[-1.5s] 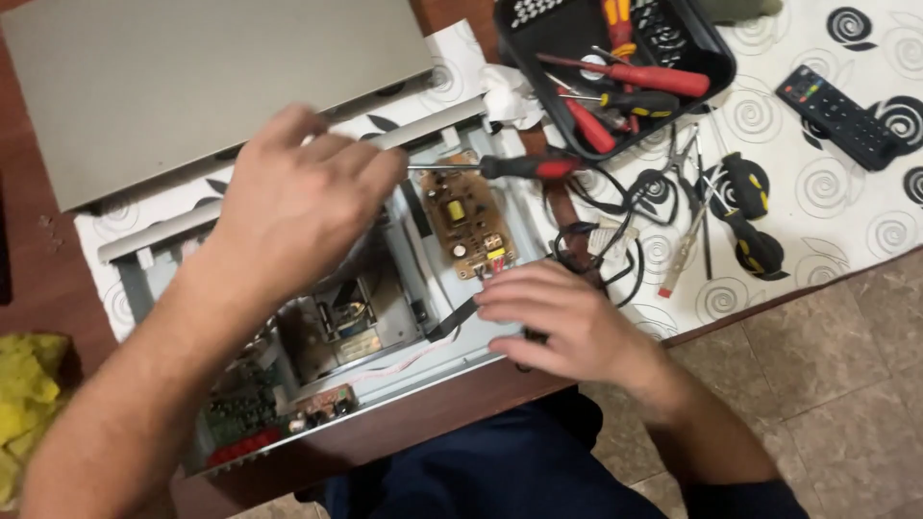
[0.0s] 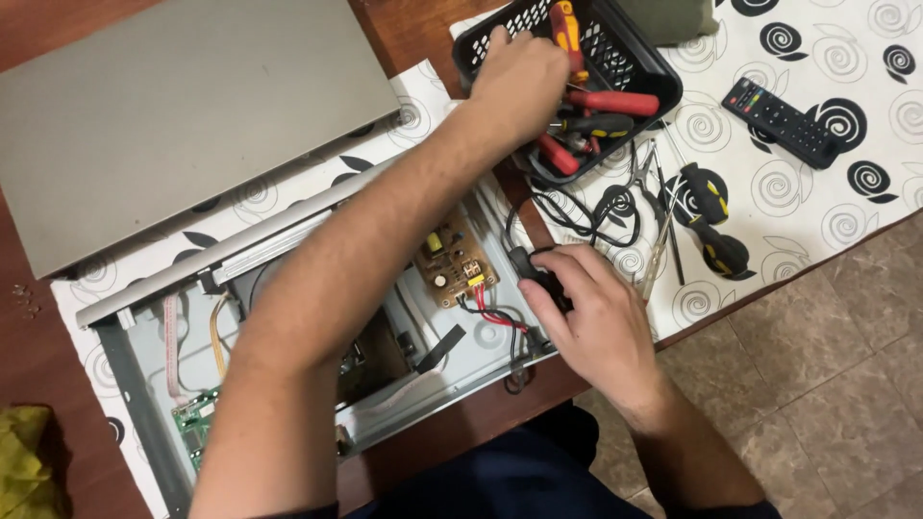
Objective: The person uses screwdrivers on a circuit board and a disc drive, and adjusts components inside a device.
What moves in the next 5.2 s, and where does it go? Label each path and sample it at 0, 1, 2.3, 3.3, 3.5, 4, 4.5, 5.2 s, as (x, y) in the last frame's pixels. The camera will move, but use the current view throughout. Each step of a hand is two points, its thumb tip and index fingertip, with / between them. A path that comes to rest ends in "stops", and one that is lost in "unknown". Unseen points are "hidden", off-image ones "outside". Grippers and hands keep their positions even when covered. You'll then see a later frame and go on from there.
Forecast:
black and red screwdriver: (531, 274) (529, 271) (438, 315) (385, 339) (374, 339) hidden hidden hidden
left hand: (533, 82)/(550, 90) (513, 83)/(520, 73) (343, 380)/(365, 354) (389, 351)/(402, 325) (385, 347)/(399, 323) (388, 376)/(396, 317) (388, 374)/(396, 348) (380, 377)/(384, 365)
right hand: (527, 285)/(535, 261) (532, 288)/(536, 252) (464, 329)/(434, 276) (436, 368)/(386, 340) (426, 370)/(371, 338) (399, 372)/(323, 356) (386, 387)/(310, 373) (411, 400)/(342, 401)

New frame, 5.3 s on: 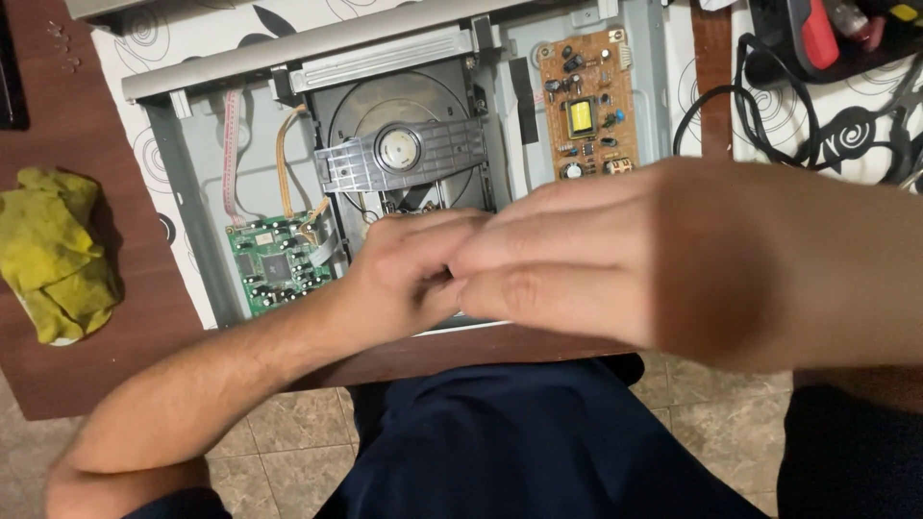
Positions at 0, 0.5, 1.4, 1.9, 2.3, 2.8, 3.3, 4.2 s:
left hand: (502, 291)/(485, 266) (502, 279)/(465, 274) (514, 273)/(533, 244) (511, 316)/(491, 270) (509, 279)/(494, 262) (486, 276)/(498, 242) (490, 265)/(494, 239) (516, 279)/(472, 261)
right hand: (550, 323)/(451, 292) (514, 333)/(461, 297) (536, 274)/(557, 307) (578, 295)/(497, 325) (513, 287)/(559, 310) (488, 329)/(479, 295) (509, 315)/(439, 274) (483, 308)/(498, 243)

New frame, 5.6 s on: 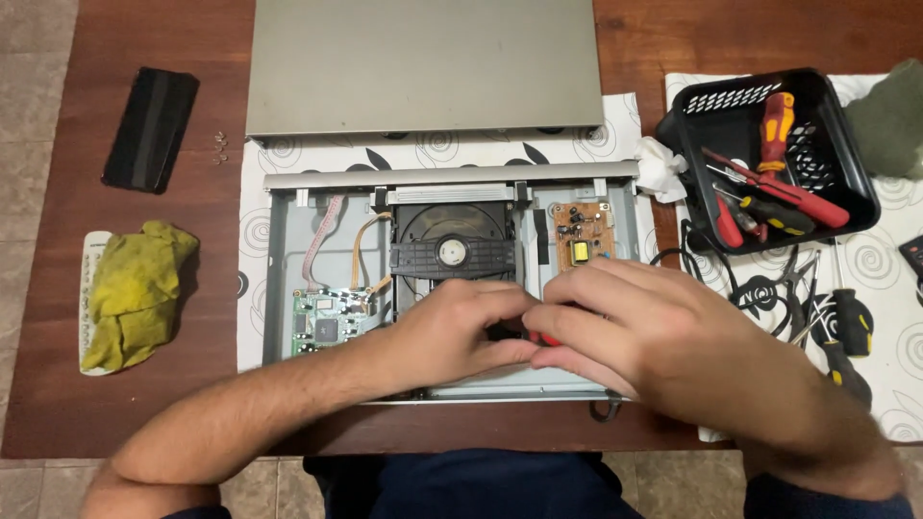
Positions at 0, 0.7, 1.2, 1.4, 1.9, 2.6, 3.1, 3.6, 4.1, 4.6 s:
black and red screwdriver: (539, 336) (538, 322) (598, 316) (628, 309) (627, 284) (771, 313) (832, 337) (800, 323) (781, 315) (793, 306)
left hand: (542, 359)/(533, 330) (544, 353)/(526, 321) (525, 303)/(515, 318) (520, 300)/(555, 301) (555, 315)/(557, 305) (659, 251)/(672, 250) (631, 223)/(633, 227) (639, 225)/(637, 229) (632, 223)/(642, 228) (622, 224)/(635, 227)
right hand: (542, 353)/(538, 325) (541, 366)/(522, 301) (608, 340)/(589, 294) (643, 336)/(639, 274) (633, 304)/(634, 249) (781, 348)/(843, 286) (849, 379)/outside (813, 354)/(892, 297) (781, 335)/(852, 283) (799, 342)/(868, 282)

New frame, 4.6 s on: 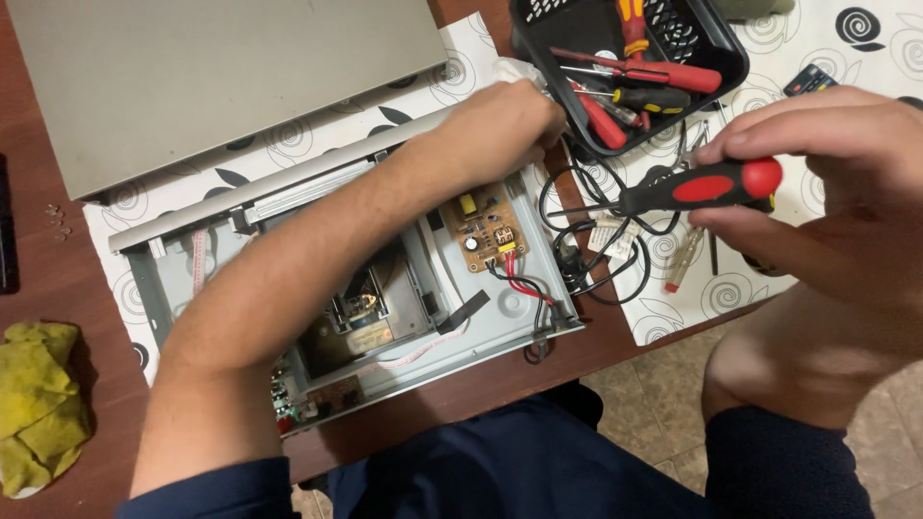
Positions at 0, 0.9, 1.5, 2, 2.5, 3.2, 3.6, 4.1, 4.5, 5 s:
black and red screwdriver: (675, 192) (446, 163) (406, 137) (405, 141) (401, 149) hidden hidden hidden hidden hidden
left hand: (522, 152)/(535, 151) (387, 292)/(389, 277) (414, 304)/(410, 252) (418, 303)/(406, 251) (417, 301)/(404, 250) (386, 219)/(394, 150) (400, 214)/(389, 180) (405, 209)/(403, 165) (404, 201)/(377, 192) (394, 197)/(400, 177)
right hand: (691, 226)/(735, 144) (445, 185)/(440, 114) (409, 165)/(388, 108) (407, 165)/(387, 119) (403, 174)/(388, 135) (362, 198)/(338, 160) (347, 220)/(327, 154) (350, 161)/(355, 171) (330, 165)/(350, 156) (416, 162)/(388, 178)

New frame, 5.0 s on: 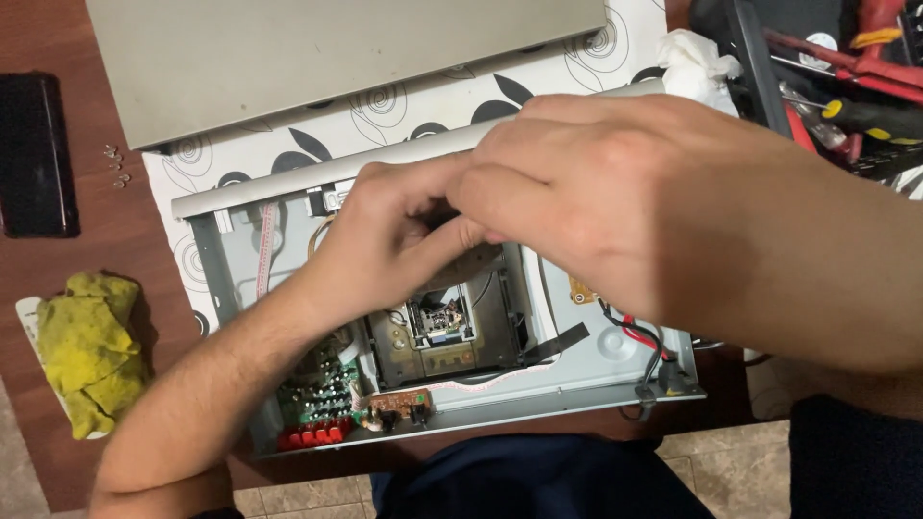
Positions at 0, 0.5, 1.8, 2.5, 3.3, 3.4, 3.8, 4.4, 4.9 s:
black and red screwdriver: hidden (466, 239) hidden hidden hidden (498, 233) (499, 225) (501, 215) (506, 219)
left hand: (505, 229)/(516, 203) (500, 219)/(446, 236) (491, 235)/(483, 215) (504, 244)/(502, 197) (492, 223)/(497, 201) (498, 225)/(504, 198) (511, 261)/(511, 171) (509, 241)/(528, 181) (505, 225)/(517, 167)
right hand: (559, 211)/(521, 232) (464, 236)/(519, 245) (524, 232)/(467, 258) (510, 214)/(463, 205) (491, 271)/(435, 207) (474, 279)/(453, 206) (505, 277)/(469, 231) (504, 250)/(494, 207) (505, 237)/(522, 209)

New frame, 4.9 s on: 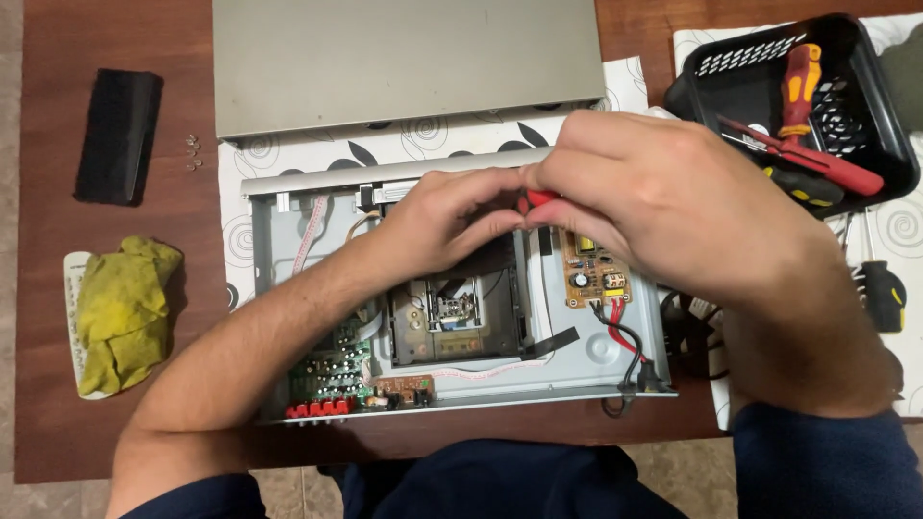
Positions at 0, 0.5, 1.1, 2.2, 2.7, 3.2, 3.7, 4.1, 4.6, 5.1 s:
black and red screwdriver: (534, 199) (522, 203) (510, 207) hidden (512, 218) (509, 218) (526, 206) (542, 195) (462, 283) (349, 342)
left hand: (523, 224)/(537, 179) (522, 222)/(499, 205) (520, 236)/(517, 197) (518, 221)/(498, 201) (520, 246)/(525, 201) (513, 227)/(507, 223) (524, 233)/(482, 220) (482, 250)/(484, 187) (385, 309)/(395, 291) (383, 345)/(395, 325)
right hand: (533, 210)/(545, 194) (549, 207)/(491, 193) (497, 231)/(539, 209) (509, 245)/(489, 177) (507, 234)/(542, 213) (506, 232)/(539, 214) (579, 221)/(531, 233) (553, 216)/(541, 176) (478, 322)/(463, 258) (353, 360)/(339, 323)

